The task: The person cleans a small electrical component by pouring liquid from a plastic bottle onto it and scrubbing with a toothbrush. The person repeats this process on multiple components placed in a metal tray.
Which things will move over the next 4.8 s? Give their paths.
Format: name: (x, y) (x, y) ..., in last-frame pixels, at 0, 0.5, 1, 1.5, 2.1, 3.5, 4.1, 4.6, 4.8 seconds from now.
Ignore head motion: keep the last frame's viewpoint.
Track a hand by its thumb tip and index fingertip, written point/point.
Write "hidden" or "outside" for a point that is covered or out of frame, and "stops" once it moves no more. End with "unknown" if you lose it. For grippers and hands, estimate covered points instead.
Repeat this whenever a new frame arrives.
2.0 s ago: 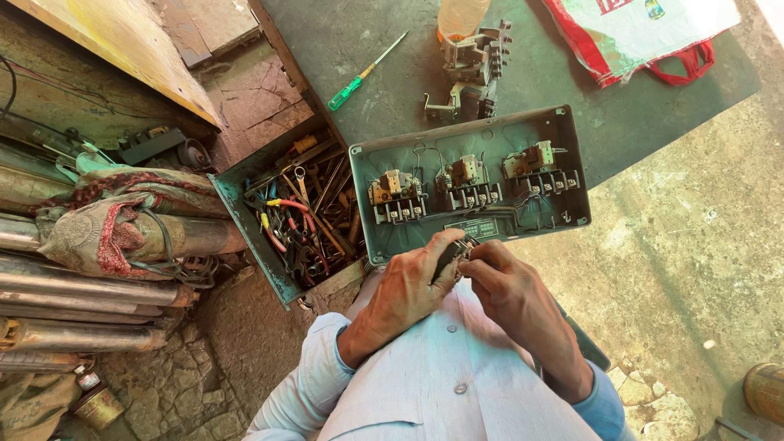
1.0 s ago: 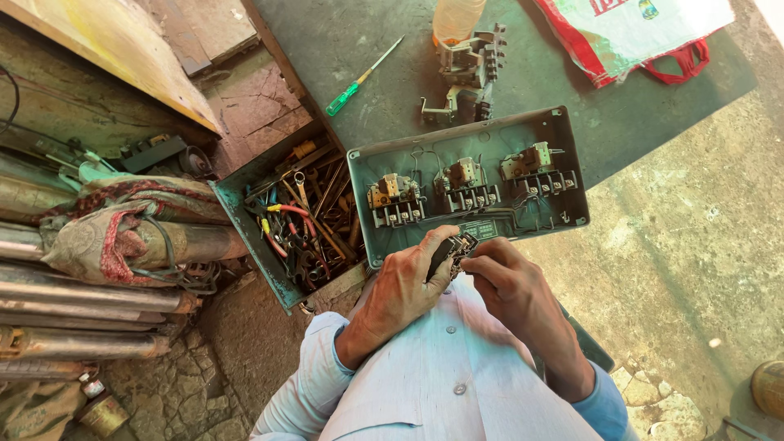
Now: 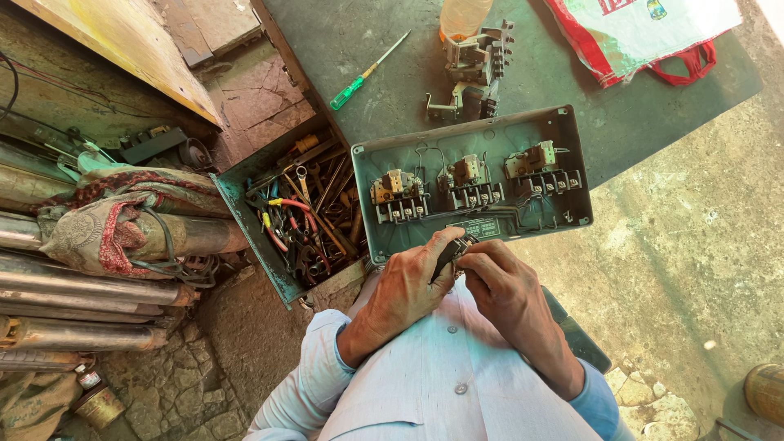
dark strip of sandpaper: (479, 279) (474, 276) hidden hidden hidden hidden (491, 271) (497, 289) (493, 285)
left hand: (454, 266)/(458, 227) (452, 267)/(458, 227) (455, 264)/(458, 228) (456, 268)/(460, 229) (457, 275)/(462, 235) (458, 265)/(457, 225) (456, 260)/(456, 222) (454, 254)/(456, 223) (460, 249)/(459, 218)
right hand: (465, 269)/(462, 261) (463, 269)/(460, 259) (459, 275)/(454, 261) (464, 270)/(455, 259) (470, 282)/(456, 279) (461, 273)/(454, 260) (468, 264)/(465, 256) (483, 252)/(484, 248) (477, 247)/(478, 245)

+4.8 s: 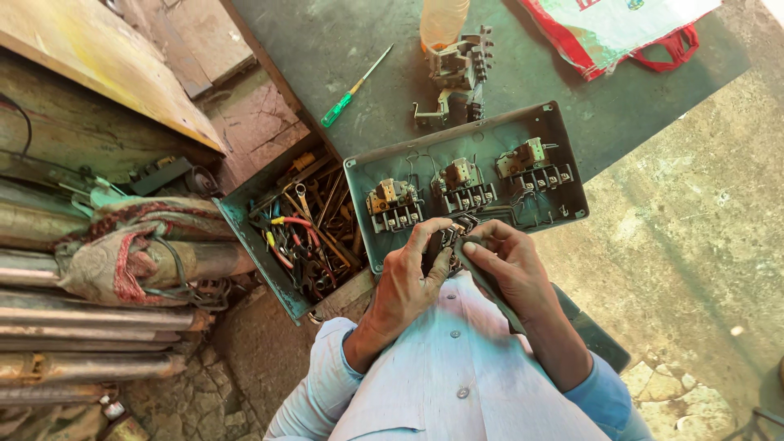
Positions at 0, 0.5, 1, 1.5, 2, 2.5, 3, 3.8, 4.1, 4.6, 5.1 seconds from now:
right hand: (469, 246)/(470, 244) (457, 240)/(465, 245) (458, 242)/(460, 240) (455, 237)/(462, 239) (453, 236)/(455, 239) (463, 241)/(462, 238) (459, 261)/(452, 245) (452, 262)/(448, 250) (466, 273)/(456, 265) (469, 270)/(459, 258) (467, 272)/(452, 261)

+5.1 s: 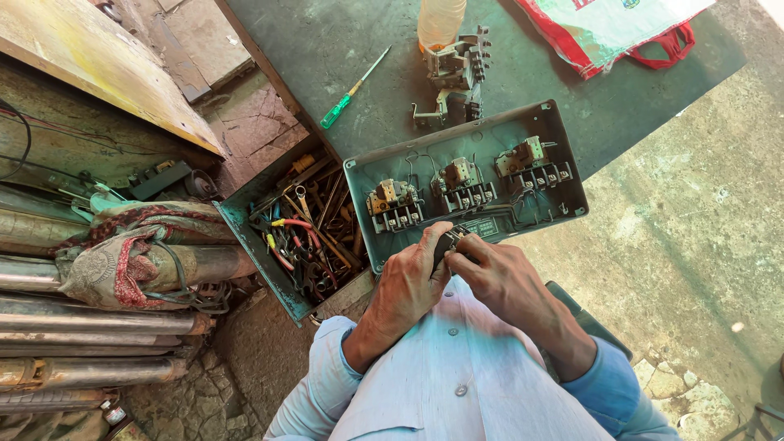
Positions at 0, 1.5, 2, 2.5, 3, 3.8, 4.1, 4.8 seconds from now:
black electrical relay block with metal contacts: (447, 245) (448, 252) (449, 250) (451, 251) (452, 248) (470, 259) (476, 259) (506, 244)
dark strip of sandpaper: hidden hidden hidden (497, 264) (501, 268) (508, 272) (520, 268) (544, 242)
left hand: (451, 259)/(448, 221) (457, 262)/(447, 221) (454, 264)/(447, 222) (453, 256)/(448, 223) (454, 260)/(451, 223) (450, 250)/(454, 221) (454, 259)/(458, 226) (478, 233)/(482, 222)
right hand: (467, 271)/(451, 260) (461, 272)/(455, 254) (471, 274)/(454, 258) (479, 259)/(474, 248) (458, 267)/(459, 250) (503, 234)/(505, 230) (513, 226)/(515, 224) (530, 207)/(530, 208)

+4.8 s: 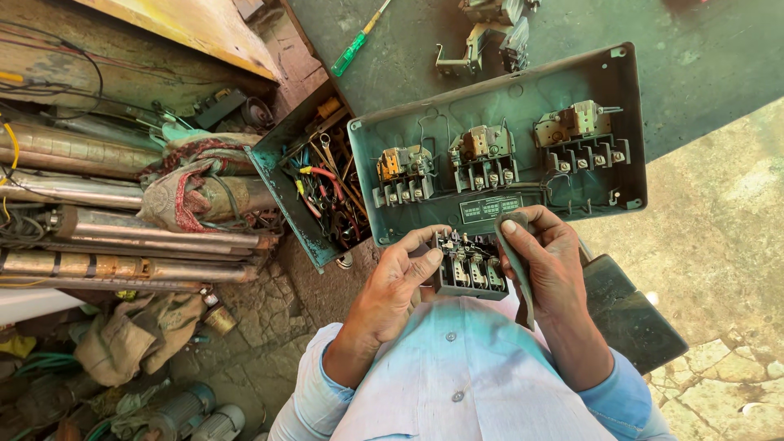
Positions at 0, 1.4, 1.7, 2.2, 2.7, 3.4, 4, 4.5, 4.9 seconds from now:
black electrical relay block with metal contacts: (470, 266) (404, 279) (394, 278) (388, 252) (396, 249) stops
dark strip of sandpaper: (518, 267) (478, 284) (481, 298) (454, 309) (467, 251) (454, 245) (445, 253) (562, 289) (555, 309)
left hand: (435, 253)/(452, 234) (385, 265)/(399, 240) (376, 263)/(389, 238) (371, 245)/(374, 217) (378, 249)/(378, 220) stops
right hand: (509, 225)/(511, 224) (489, 247)/(493, 241) (493, 264)/(494, 259) (448, 269)/(451, 263) (451, 244)/(449, 219) (431, 239)/(439, 233) (428, 239)/(432, 234) (541, 269)/(542, 260) (544, 285)/(556, 276)

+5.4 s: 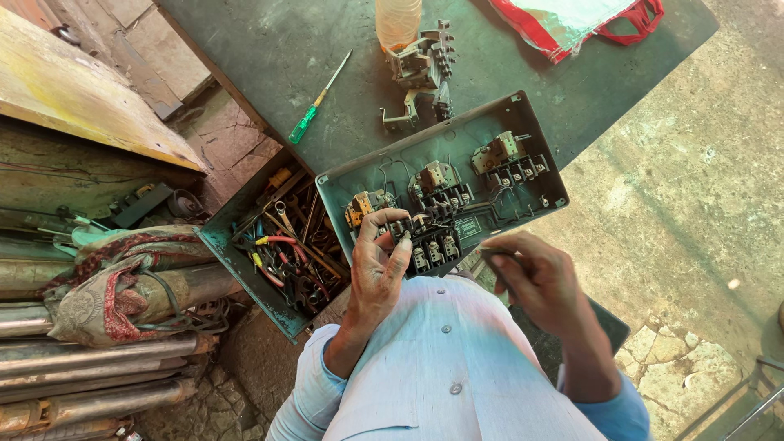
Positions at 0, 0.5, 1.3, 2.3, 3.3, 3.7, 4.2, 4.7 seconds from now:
dark strip of sandpaper: (501, 266) (469, 237) (474, 244) (474, 241) (499, 256) (496, 247) (494, 253) (501, 255)
right hand: (497, 259)/(489, 248) (459, 235)/(466, 234) (461, 238)/(467, 234) (463, 234)/(466, 228) (477, 265)/(494, 235) (484, 253)/(494, 228) (470, 259)/(481, 228) (486, 249)/(473, 223)

